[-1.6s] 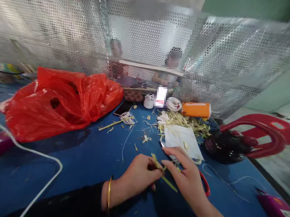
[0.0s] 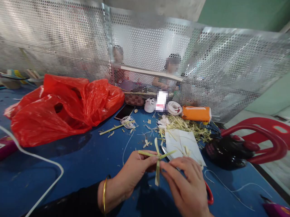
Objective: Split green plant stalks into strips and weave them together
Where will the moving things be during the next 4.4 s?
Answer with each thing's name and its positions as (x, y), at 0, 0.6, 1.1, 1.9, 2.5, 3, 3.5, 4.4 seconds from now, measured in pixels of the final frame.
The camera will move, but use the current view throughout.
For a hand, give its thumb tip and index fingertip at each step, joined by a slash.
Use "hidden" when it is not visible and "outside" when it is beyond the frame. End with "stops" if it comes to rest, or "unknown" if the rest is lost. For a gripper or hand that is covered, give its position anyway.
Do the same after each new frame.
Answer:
woven green plant strips: (159, 158) (160, 165) (158, 159) (161, 163) (158, 163) (161, 164) (160, 165) (160, 168)
left hand: (166, 158)/(164, 162) (165, 168)/(165, 166) (160, 152)/(161, 159) (161, 158)/(162, 163) (161, 159)/(162, 163) (167, 170)/(165, 167) (166, 169)/(165, 168) (167, 169)/(163, 172)
right hand: (169, 168)/(162, 162) (167, 178)/(157, 183) (173, 167)/(173, 154) (166, 165)/(162, 170) (163, 164)/(163, 168) (164, 165)/(162, 172) (162, 163)/(163, 170) (170, 160)/(170, 167)

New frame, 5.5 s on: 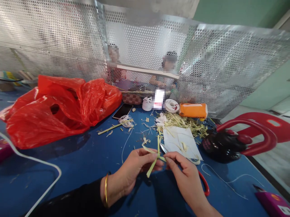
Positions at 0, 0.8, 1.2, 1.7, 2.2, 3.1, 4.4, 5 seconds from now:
woven green plant strips: (158, 156) (161, 169) (155, 157) (158, 160) (159, 160) (159, 163) (158, 158) (158, 158)
left hand: (160, 155)/(160, 154) (166, 170)/(164, 176) (160, 161)/(157, 157) (163, 159)/(162, 159) (164, 159)/(162, 162) (161, 159)/(163, 167) (159, 153)/(166, 157) (161, 155)/(162, 156)
right hand: (166, 157)/(163, 162) (163, 159)/(164, 168) (159, 167)/(159, 174) (166, 157)/(161, 152) (162, 163)/(156, 160) (162, 161)/(154, 163) (158, 167)/(153, 163) (165, 157)/(163, 155)

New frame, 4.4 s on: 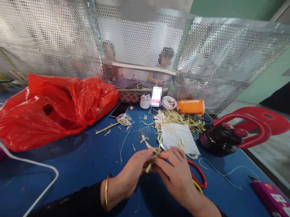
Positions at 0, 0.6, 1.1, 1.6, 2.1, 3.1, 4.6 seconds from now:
woven green plant strips: (156, 154) (156, 155) (158, 165) (155, 161) (156, 160) stops
left hand: (157, 150)/(163, 154) (159, 152)/(160, 152) (164, 164)/(161, 170) (157, 154)/(159, 159) (160, 154)/(160, 155) (153, 151)/(160, 157) (161, 157)/(159, 156)
right hand: (157, 164)/(151, 160) (163, 154)/(161, 152) (161, 158)/(159, 153) (162, 163)/(159, 165) (160, 163)/(155, 162) (158, 166)/(150, 160) (163, 161)/(159, 162)

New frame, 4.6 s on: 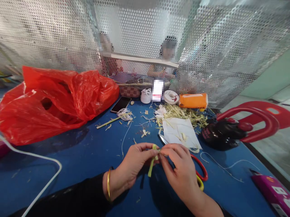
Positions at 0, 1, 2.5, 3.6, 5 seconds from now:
right hand: (164, 154)/(160, 156) (159, 160)/(153, 161) (159, 156)/(153, 156) (166, 153)/(161, 156) (165, 149)/(165, 151)

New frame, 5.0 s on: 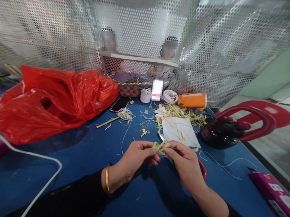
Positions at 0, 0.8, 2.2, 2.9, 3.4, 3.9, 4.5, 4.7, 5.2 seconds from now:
woven green plant strips: (159, 148) (159, 149) (159, 150) (159, 151) (160, 152) (159, 151) (160, 159) (159, 161) (160, 163)
left hand: (160, 150)/(161, 153) (160, 151)/(158, 150) (161, 152)/(159, 151) (161, 154)/(161, 152) (162, 156)/(160, 153) (162, 155)/(159, 152) (158, 161)/(160, 159) (157, 162)/(160, 161) (158, 165)/(161, 164)
right hand: (164, 148)/(164, 149) (164, 148)/(163, 150) (163, 151)/(162, 153) (165, 150)/(164, 150) (164, 150)/(165, 149) (164, 150)/(162, 148) (158, 154)/(160, 156) (159, 153)/(161, 159) (161, 154)/(163, 160)

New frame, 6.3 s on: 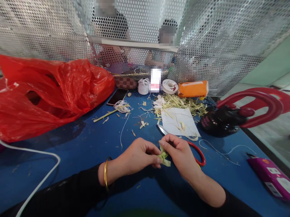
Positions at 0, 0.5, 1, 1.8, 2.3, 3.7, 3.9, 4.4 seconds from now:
woven green plant strips: (163, 157) (159, 143) (158, 146) (156, 141) stops
left hand: (162, 161)/(165, 162) (162, 147)/(160, 146) (163, 147)/(161, 153) (159, 139)/(160, 146) (160, 140)/(160, 145) (160, 141)/(159, 141) stops
right hand: (160, 141)/(163, 147) (161, 137)/(162, 140) (160, 140)/(162, 144) (158, 152)/(150, 149) (162, 155)/(151, 154) (159, 143)/(159, 149) (157, 146)/(156, 151) (159, 146)/(157, 151)

